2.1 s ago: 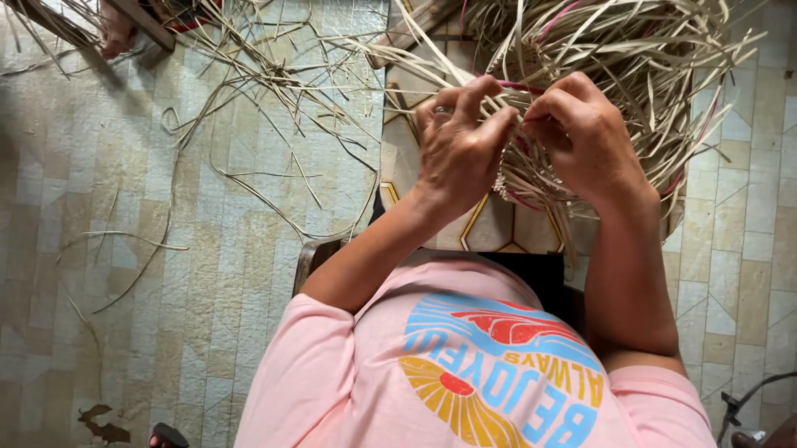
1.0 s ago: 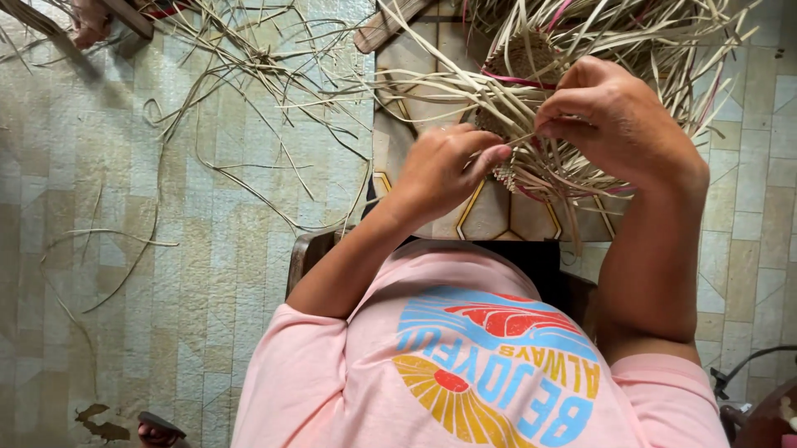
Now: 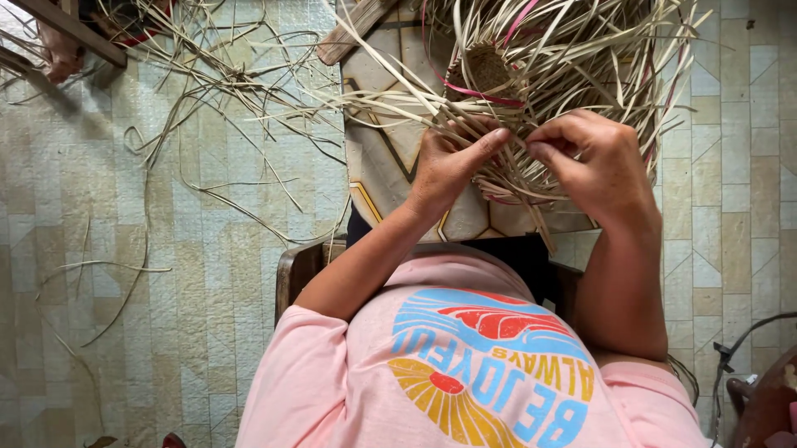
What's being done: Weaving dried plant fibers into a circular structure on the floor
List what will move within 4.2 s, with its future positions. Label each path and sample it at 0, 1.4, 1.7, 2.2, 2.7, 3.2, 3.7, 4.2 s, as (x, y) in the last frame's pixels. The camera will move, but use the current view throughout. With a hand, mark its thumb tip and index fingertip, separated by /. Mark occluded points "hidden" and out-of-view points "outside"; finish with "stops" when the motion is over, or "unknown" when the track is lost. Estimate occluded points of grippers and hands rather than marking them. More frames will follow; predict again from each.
partly woven straw basket with loose tan and pink strands: (492, 106) (532, 120) (538, 126) (546, 129) (561, 141) (559, 139) (506, 109) (500, 97)
left hand: (511, 130)/(504, 122) (547, 150)/(549, 143) (554, 156)/(555, 150) (564, 159)/(567, 153) (582, 176)/(584, 167) (580, 173)/(583, 164) (515, 146)/(505, 144) (494, 138)/(489, 143)
right hand: (531, 146)/(531, 139) (556, 172)/(563, 178) (554, 175)/(551, 197) (548, 176)/(555, 189) (563, 200)/(574, 204) (564, 190)/(570, 203) (526, 198)/(536, 193) (699, 359)/(695, 311)

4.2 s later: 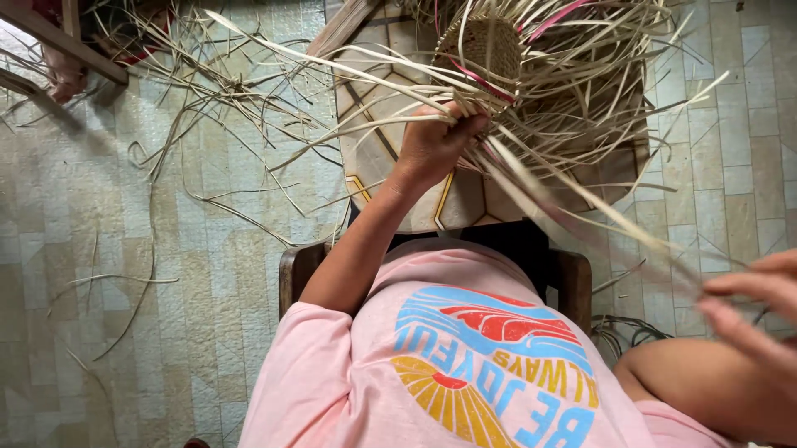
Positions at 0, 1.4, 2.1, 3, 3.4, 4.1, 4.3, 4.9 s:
partly woven straw basket with loose tan and pink strands: (486, 81) (480, 90) (494, 93) (491, 90) (499, 96) (490, 95) (496, 95) (481, 88)
left hand: (483, 122)/(478, 127) (485, 137)/(479, 133) (500, 140)/(496, 136) (498, 146)/(501, 145) (506, 147)/(509, 146) (499, 146)/(496, 135) (493, 151)/(493, 136) (498, 149)/(499, 127)
right hand: (695, 322)/(688, 276) (497, 134)/(495, 138) (505, 132)/(504, 129) (502, 116)/(499, 121) (509, 167)/(499, 158) (503, 152)/(497, 157) (497, 139)/(496, 143) (492, 131)/(500, 128)

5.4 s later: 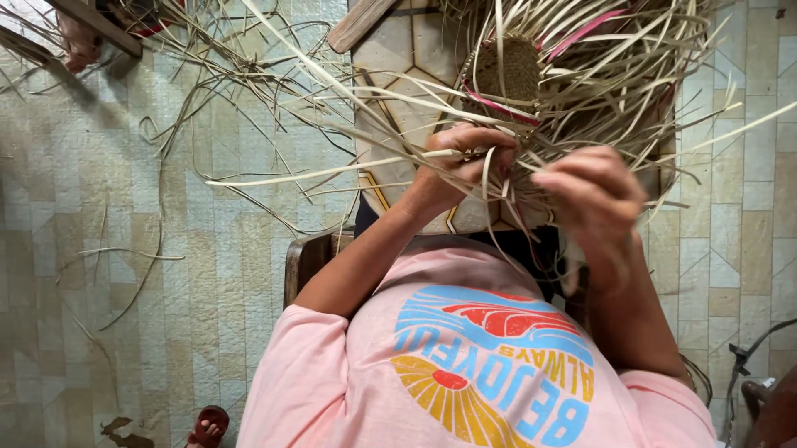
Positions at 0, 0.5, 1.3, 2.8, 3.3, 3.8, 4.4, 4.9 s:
partly woven straw basket with loose tan and pink strands: (508, 106) (514, 109) (522, 86) (537, 99) (536, 97) (535, 91) (533, 92) (529, 84)
left hand: (511, 154)/(515, 141) (514, 162)/(517, 148) (516, 132)/(524, 130) (532, 161)/(529, 153) (524, 144)/(522, 140) (522, 137)/(517, 141) (520, 127)/(525, 122) (520, 128)/(515, 129)
right hand: (539, 178)/(541, 175) (523, 156)/(514, 153) (531, 108)/(536, 109) (528, 181)/(519, 170) (525, 143)/(519, 153) (515, 108)/(535, 106) (518, 119)/(529, 121) (516, 103)/(531, 110)

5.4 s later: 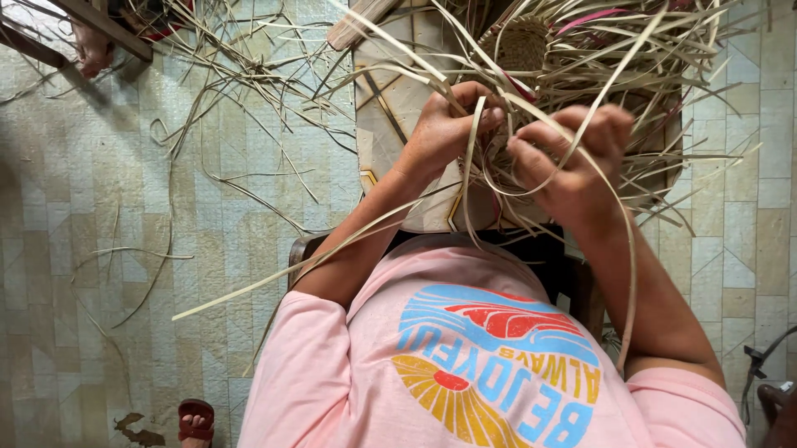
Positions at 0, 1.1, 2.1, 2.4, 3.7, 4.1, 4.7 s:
partly woven straw basket with loose tan and pink strands: (518, 85) (521, 80) (517, 75) (516, 74) (517, 73) (517, 75) (527, 69)
left hand: (506, 112)/(500, 110) (509, 118)/(503, 110) (514, 111)/(507, 108) (512, 114)/(511, 114) (506, 109)/(503, 99) (507, 117)/(504, 106) (533, 125)/(506, 91)
right hand: (513, 136)/(510, 141) (547, 115)/(553, 108) (526, 100)/(531, 86) (524, 87)/(533, 82) (529, 99)/(526, 101) (517, 90)/(529, 85) (479, 180)/(460, 170)

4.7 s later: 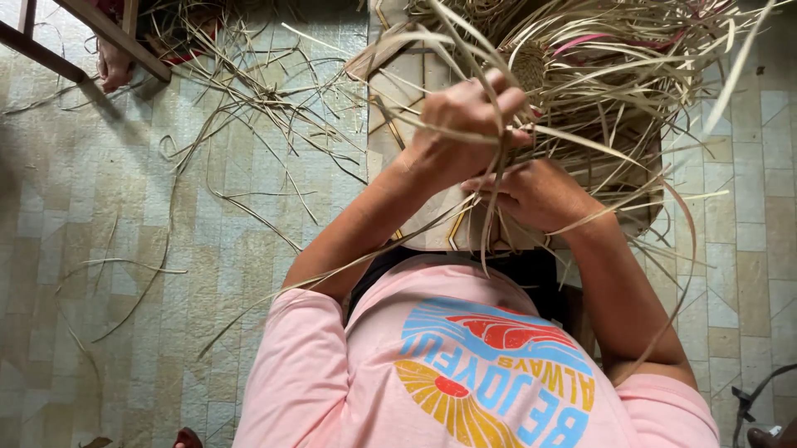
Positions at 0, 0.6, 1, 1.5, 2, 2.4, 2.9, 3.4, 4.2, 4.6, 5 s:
partly woven straw basket with loose tan and pink strands: (529, 100) (505, 88) (496, 97) (503, 100) (515, 91) (541, 116) (537, 120) (536, 125) stops
left hand: (534, 147)/(512, 115) outside (411, 109)/(403, 104) (465, 132)/(458, 134) (475, 123)/(472, 129) (516, 160)/(512, 157) (523, 172)/(511, 169) (513, 172)/(514, 165) (514, 183)/(515, 175) stops
right hand: (483, 196)/(465, 187) (523, 201)/(500, 190) (524, 218)/(501, 200) (621, 295)/(595, 261) (575, 291)/(583, 296) (567, 210)/(550, 199) (546, 159)/(532, 107) (539, 160)/(533, 114) (557, 167)/(537, 123) (558, 192)/(547, 153) (529, 173)/(525, 170)

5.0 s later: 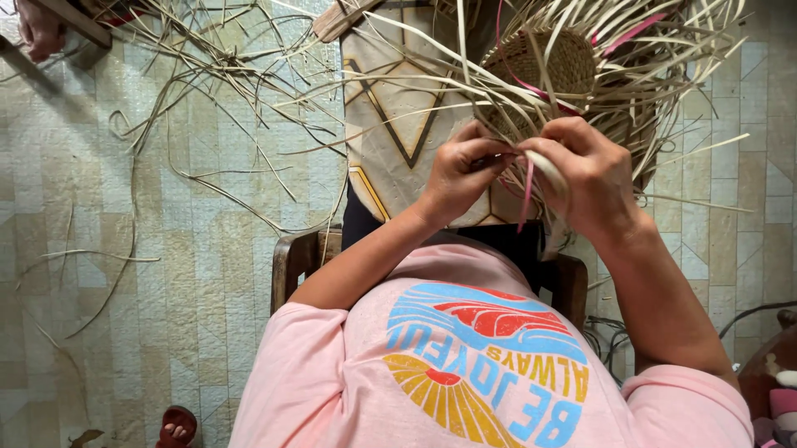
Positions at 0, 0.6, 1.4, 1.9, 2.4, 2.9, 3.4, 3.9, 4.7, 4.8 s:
left hand: (516, 159)/(514, 150) (513, 153)/(513, 143) (518, 156)/(523, 146) (526, 168)/(519, 156) (517, 129)/(513, 134) (336, 44)/(368, 49) (514, 175)/(518, 166) (491, 169)/(499, 167) (521, 164)/(522, 154) (522, 160)/(520, 151)
right hand: (527, 150)/(523, 148) (520, 172)/(519, 176) (523, 168)/(522, 175) (513, 149)/(508, 150) (506, 186)/(496, 176) (569, 236)/(539, 226) (541, 165)/(531, 134) (547, 160)/(532, 105) (535, 150)/(523, 112) (533, 147)/(531, 115)

